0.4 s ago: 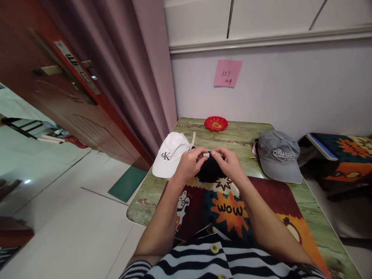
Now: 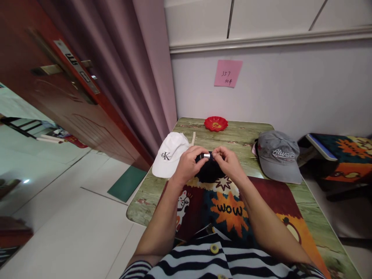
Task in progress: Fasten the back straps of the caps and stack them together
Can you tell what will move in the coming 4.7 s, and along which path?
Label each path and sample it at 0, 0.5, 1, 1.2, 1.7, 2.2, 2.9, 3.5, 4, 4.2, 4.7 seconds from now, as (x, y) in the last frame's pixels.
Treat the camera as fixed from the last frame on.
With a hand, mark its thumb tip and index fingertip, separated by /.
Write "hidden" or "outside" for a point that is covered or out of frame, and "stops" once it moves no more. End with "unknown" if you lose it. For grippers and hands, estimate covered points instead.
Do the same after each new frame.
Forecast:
left hand: (206, 158)/(209, 155) (205, 159)/(207, 156) (205, 160)/(207, 156) (204, 159)/(206, 156) (204, 160)/(206, 157) (202, 159)/(201, 156) (201, 159)/(199, 164) (198, 162)/(197, 165) unknown
right hand: (213, 154)/(213, 156) (210, 156)/(210, 157) (209, 156)/(210, 160) (210, 156)/(209, 160) (210, 156)/(210, 161) (217, 155)/(215, 160) (215, 151)/(213, 159) (219, 170)/(213, 158) (222, 168)/(221, 167) (232, 150)/(228, 149) (229, 155)/(224, 155)

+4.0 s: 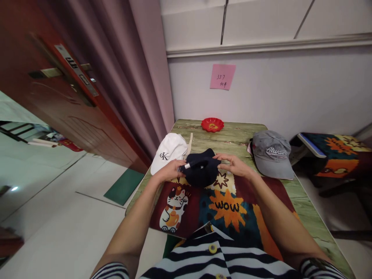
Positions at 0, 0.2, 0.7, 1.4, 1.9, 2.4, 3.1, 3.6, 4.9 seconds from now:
navy baseball cap: (201, 169) (206, 161) (207, 172) (221, 158) (271, 145) (270, 146) (269, 148) (270, 151) (270, 151)
white CK logo cap: (168, 153) (168, 153) (168, 153) (168, 153) (168, 153) (168, 153) (168, 153) (173, 155) (206, 173)
right hand: (219, 166)/(218, 165) (228, 148)/(224, 148) (225, 154)/(220, 154) (240, 165)/(238, 159) (290, 151)/(293, 151) unknown

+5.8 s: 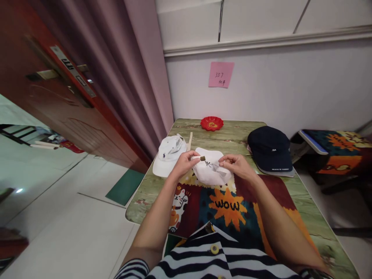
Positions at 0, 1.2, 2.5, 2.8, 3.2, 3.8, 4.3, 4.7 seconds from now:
white CK logo cap: (212, 168) (210, 173) (207, 177) (208, 177) (208, 176) (208, 178) stops
left hand: (201, 159)/(200, 159) (209, 171)/(204, 167) (200, 170)/(196, 171) (200, 171)/(196, 171) (200, 172)/(196, 171) (203, 176)/(200, 172) (206, 177)/(203, 174) (209, 178)/(206, 175)
right hand: (219, 163)/(219, 164) (212, 162)/(213, 165) (209, 172)/(208, 174) (209, 173)/(207, 174) (207, 176)/(205, 176) (206, 175)/(207, 176) (210, 175)/(210, 175) (211, 175)/(210, 174)

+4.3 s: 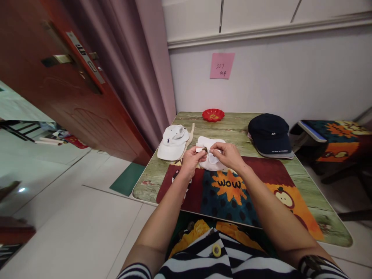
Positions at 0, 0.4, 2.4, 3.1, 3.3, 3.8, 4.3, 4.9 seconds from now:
white CK logo cap: (211, 154) (212, 154) (220, 175) (219, 155) (247, 122) (271, 130) (268, 128) (267, 132)
left hand: (208, 151)/(205, 151) (210, 151)/(208, 152) (194, 144)/(213, 142) (201, 145)/(212, 145) (210, 157)/(210, 160) (207, 161)/(207, 162) (208, 162)/(207, 162) (209, 164)/(209, 165)
right hand: (212, 151)/(211, 153) (212, 151)/(212, 152) (244, 142)/(222, 141) (237, 163)/(231, 158) (269, 127)/(264, 123) (285, 136)/(290, 139) (262, 137)/(288, 128) (263, 141)/(287, 136)

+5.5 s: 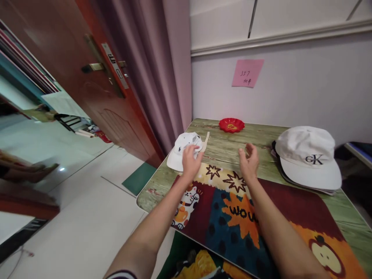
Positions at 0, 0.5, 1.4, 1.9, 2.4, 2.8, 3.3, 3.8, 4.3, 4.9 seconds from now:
white cap with pony logo: (184, 150) (190, 148) (239, 160) (232, 158) (234, 158) (235, 159) (233, 159) stops
left hand: (202, 154)/(201, 150) (188, 137)/(187, 138) (222, 141)/(223, 144) (226, 156)/(223, 156) (226, 155)/(223, 149) (228, 153)/(228, 147) (227, 152)/(221, 147) (226, 154)/(220, 151) (224, 151)/(220, 150) (230, 151)/(225, 150)
right hand: (240, 149)/(246, 144) (241, 141)/(238, 143) (261, 131)/(248, 135) (248, 159)/(245, 155) (245, 154)/(247, 159) (237, 147)/(235, 153) (236, 147)/(234, 151) (235, 150)/(233, 153) (232, 151)/(230, 154) (232, 152)/(230, 155)

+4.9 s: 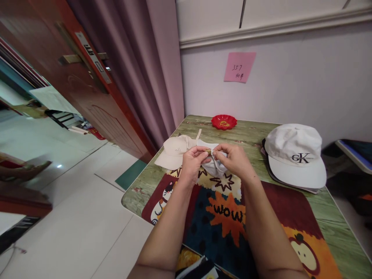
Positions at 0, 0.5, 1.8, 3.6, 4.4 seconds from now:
white cap with pony logo: (213, 160) (214, 160) (212, 160) (223, 181) (222, 174)
left hand: (211, 152)/(208, 151) (214, 156)/(210, 153) (209, 156)/(213, 154) (193, 151)/(214, 151) (181, 149)/(207, 143)
right hand: (215, 153)/(213, 156) (219, 153)/(217, 155) (221, 156)/(220, 159) (238, 134)/(217, 140) (252, 135)/(231, 130)

